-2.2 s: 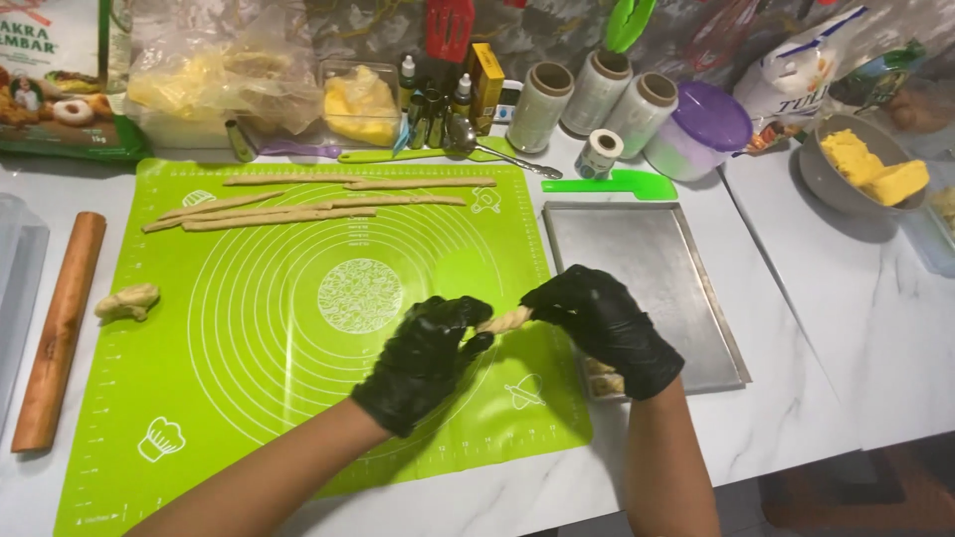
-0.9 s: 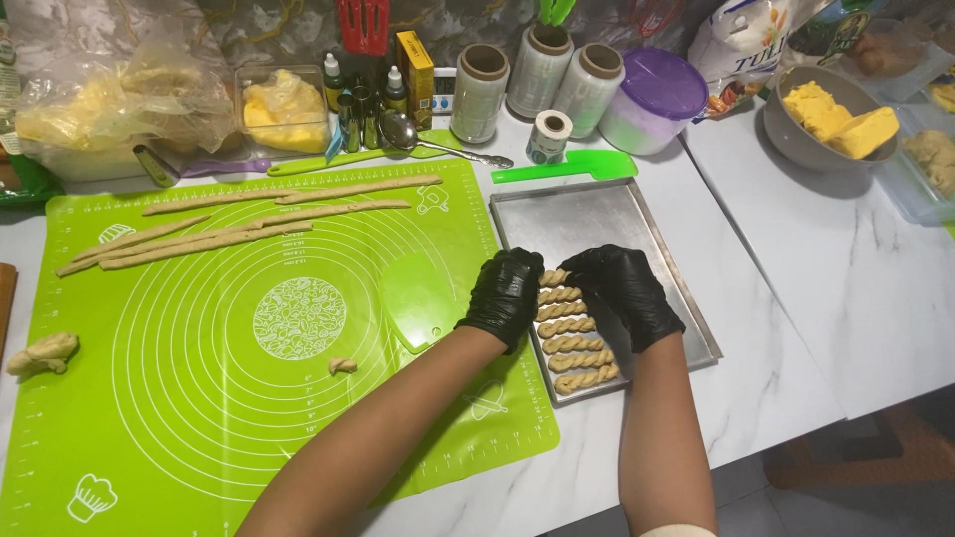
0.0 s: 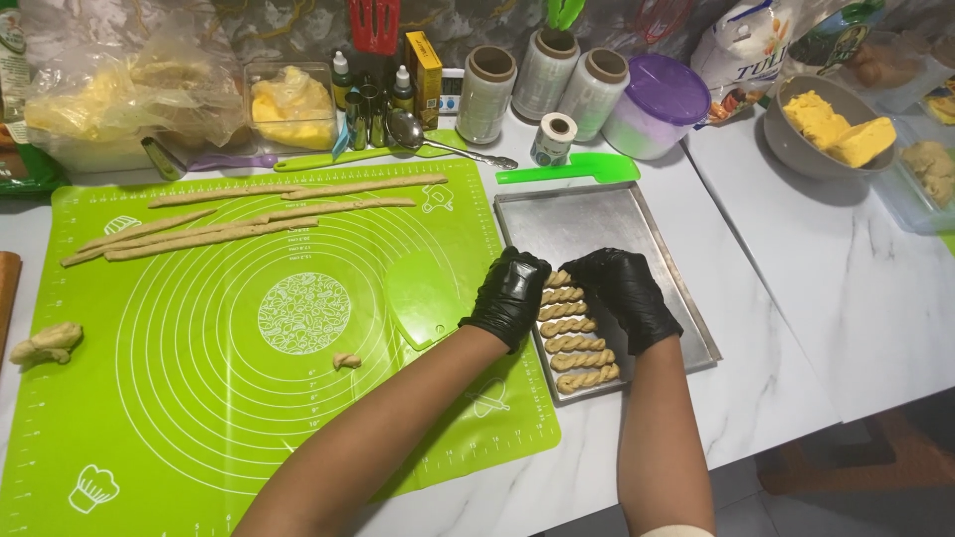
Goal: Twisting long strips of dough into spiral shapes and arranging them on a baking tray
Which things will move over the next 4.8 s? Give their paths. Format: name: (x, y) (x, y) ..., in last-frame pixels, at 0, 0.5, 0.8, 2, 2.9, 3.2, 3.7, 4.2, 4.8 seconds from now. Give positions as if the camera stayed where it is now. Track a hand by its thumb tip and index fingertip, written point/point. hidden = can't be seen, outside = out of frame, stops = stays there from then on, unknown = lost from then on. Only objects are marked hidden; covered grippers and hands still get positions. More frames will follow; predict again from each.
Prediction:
small lump of dough: (46, 345) (46, 345) (46, 345) (46, 345) (46, 345) (46, 345) (49, 341) (52, 338) (70, 333)
left hand: (544, 278)/(539, 284) (536, 278)/(542, 280) (532, 278)/(534, 260) (216, 289)/(201, 254) (129, 254)/(87, 259) (321, 370)/(324, 337) (15, 333)/(14, 288) outside (28, 330)/(64, 315)
right hand: (575, 274)/(569, 260) (572, 276)/(568, 261) (585, 268)/(580, 251) (570, 242)/(575, 230) (339, 388)/(334, 365) (344, 371)/(338, 338) (392, 328)/(383, 288) (381, 336)/(370, 295) (380, 341)/(366, 301)

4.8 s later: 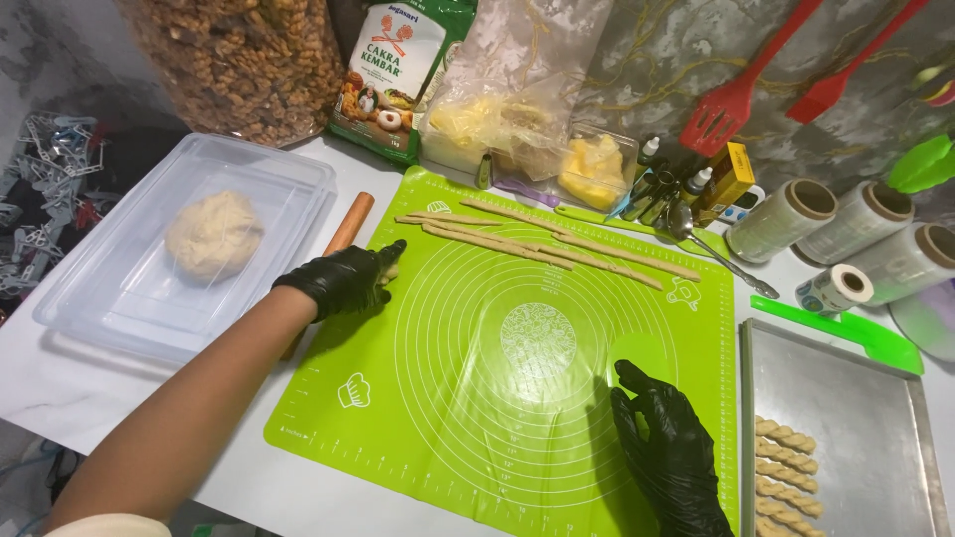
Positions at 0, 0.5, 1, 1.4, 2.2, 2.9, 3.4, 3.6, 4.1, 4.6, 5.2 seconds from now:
long dough strip: (497, 245) (497, 245) (497, 245) (499, 249) (559, 214) (642, 306) (523, 387) (524, 387) (523, 376) (527, 380) (516, 374)
green plastic dough scraper: (640, 355) (640, 355) (653, 357) (671, 353) stops
left hand: (392, 267)/(400, 262) (403, 271)/(392, 249) (422, 236)/(415, 252) (450, 219)/(426, 227) (565, 171)/(536, 144) (665, 249)/(657, 206) (457, 346)/(463, 332) (458, 351)/(460, 338) (444, 357)/(449, 323) (459, 397)/(470, 352) (455, 342)/(483, 310)
right hand: (614, 407)/(624, 368) (610, 405)/(617, 374) (648, 386)/(648, 372) (675, 381)/(675, 373) (643, 402)/(646, 367) (679, 391)/(647, 366) (602, 410)/(610, 384) (608, 405)/(613, 391) (616, 406)/(616, 366) (583, 433)/(601, 380) (572, 480)/(566, 426)

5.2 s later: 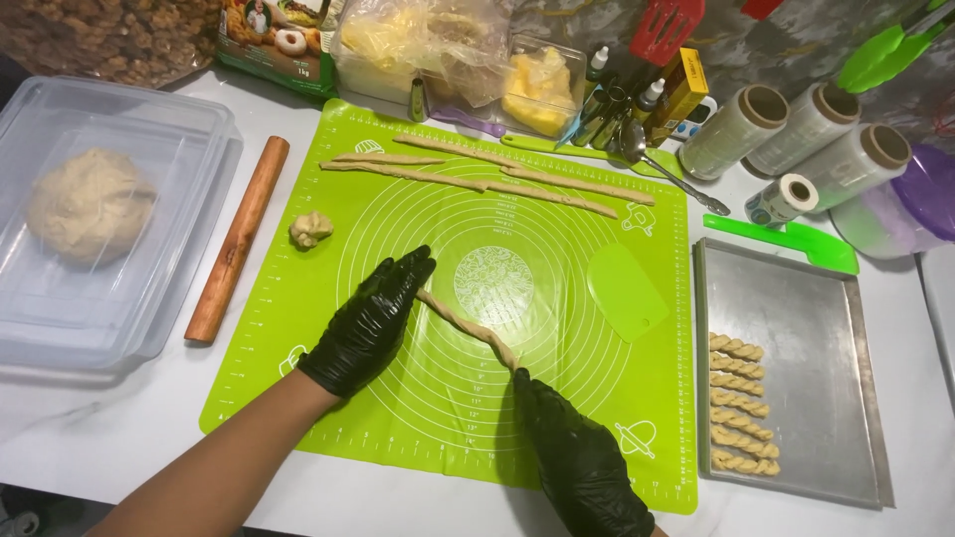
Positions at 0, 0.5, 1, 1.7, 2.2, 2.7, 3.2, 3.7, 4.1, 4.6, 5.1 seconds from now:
left hand: (400, 301)/(426, 263) (397, 300)/(421, 272) (402, 324)/(409, 306) (402, 324)/(418, 294) (402, 314)/(429, 295) (405, 340)/(426, 306) (403, 341)/(426, 307) (394, 335)/(429, 303) (394, 321)/(428, 294) (391, 319)/(408, 302) (395, 337)/(412, 310)
right hand: (536, 423)/(525, 373) (523, 423)/(504, 386) (553, 349)/(551, 313) (549, 388)/(538, 349) (551, 398)/(530, 350) (548, 368)/(537, 316) (531, 368)/(521, 329) (549, 384)/(524, 342) (558, 387)/(538, 343) (569, 357)/(554, 315) (558, 393)/(544, 336)

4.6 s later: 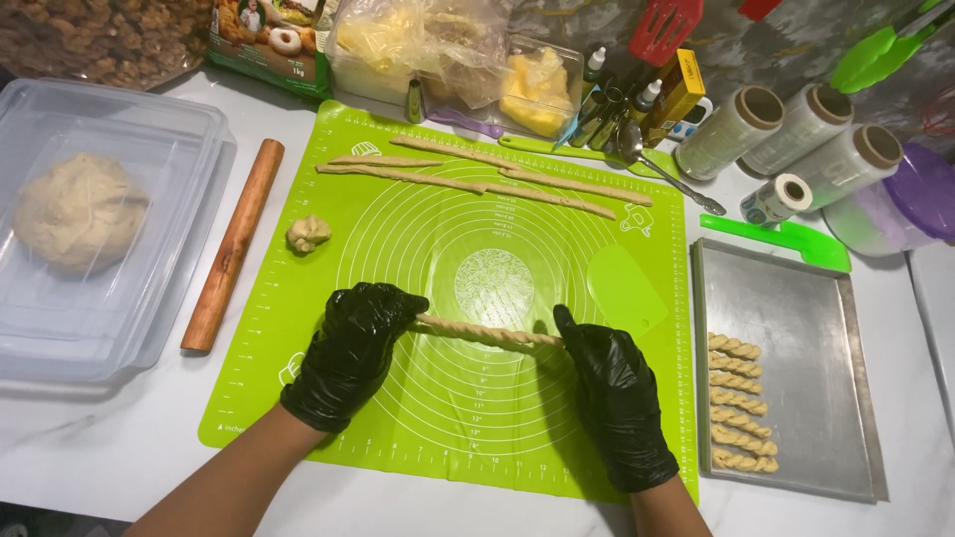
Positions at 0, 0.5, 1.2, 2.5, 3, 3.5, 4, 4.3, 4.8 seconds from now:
long dough strip: (486, 334) (483, 332) (491, 336) (497, 353) (519, 397) (519, 406) (534, 399) stops
left hand: (392, 321)/(410, 304) (398, 340)/(416, 313) (385, 333)/(414, 309) (437, 341)/(451, 316) (511, 395)/(519, 376) (517, 401)/(517, 386) (510, 410)/(523, 383) stops
right hand: (571, 357)/(557, 316) (561, 393)/(546, 336) (578, 385)/(573, 343) (565, 367)/(572, 348) (535, 397)/(554, 380) (524, 411)/(549, 390) (547, 397)/(547, 382) (549, 402)/(550, 383) (546, 394)/(549, 370)

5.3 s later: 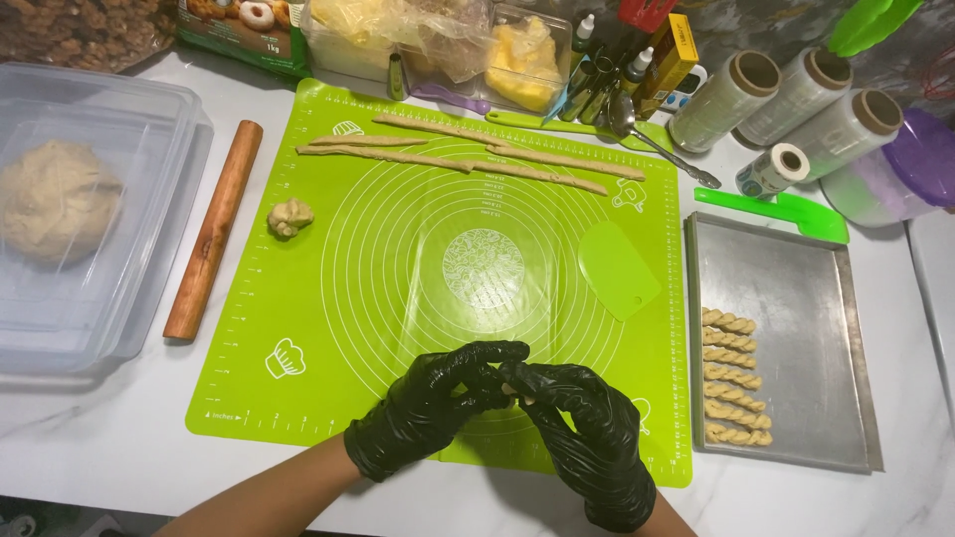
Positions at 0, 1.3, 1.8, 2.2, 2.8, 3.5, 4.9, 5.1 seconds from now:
long dough strip: (513, 391) (513, 389) (507, 399) (506, 389) (518, 400) (517, 354) (490, 334) (487, 336)
left hand: (504, 393)/(523, 353) (475, 398)/(497, 367) (506, 409)/(498, 388) (502, 399)/(477, 399) (505, 419)/(524, 397) (488, 353)/(513, 346) (470, 334)/(483, 312) (462, 328)/(478, 302)
right hand: (526, 391)/(529, 373) (536, 381)/(532, 356) (523, 396)/(525, 374) (543, 384)/(542, 363) (561, 393)/(565, 370) (545, 373)/(553, 349) (528, 350)/(531, 325) (516, 344)/(515, 323)

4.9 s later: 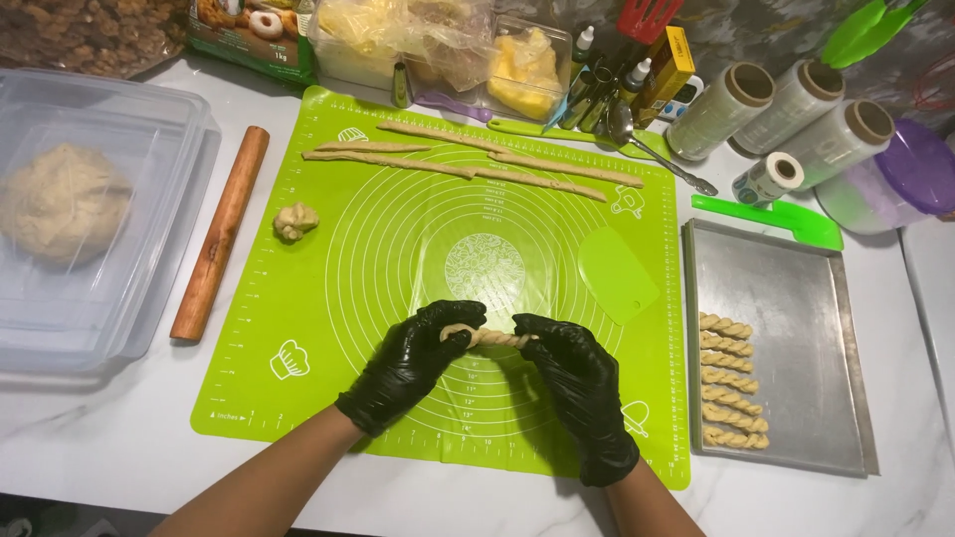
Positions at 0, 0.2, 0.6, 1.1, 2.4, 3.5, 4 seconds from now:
left hand: (470, 337)/(482, 316) (462, 331)/(478, 306) (454, 335)/(464, 314) (451, 346)/(456, 323) (453, 337)/(459, 319) (461, 343)/(469, 320) (451, 334)/(474, 307)

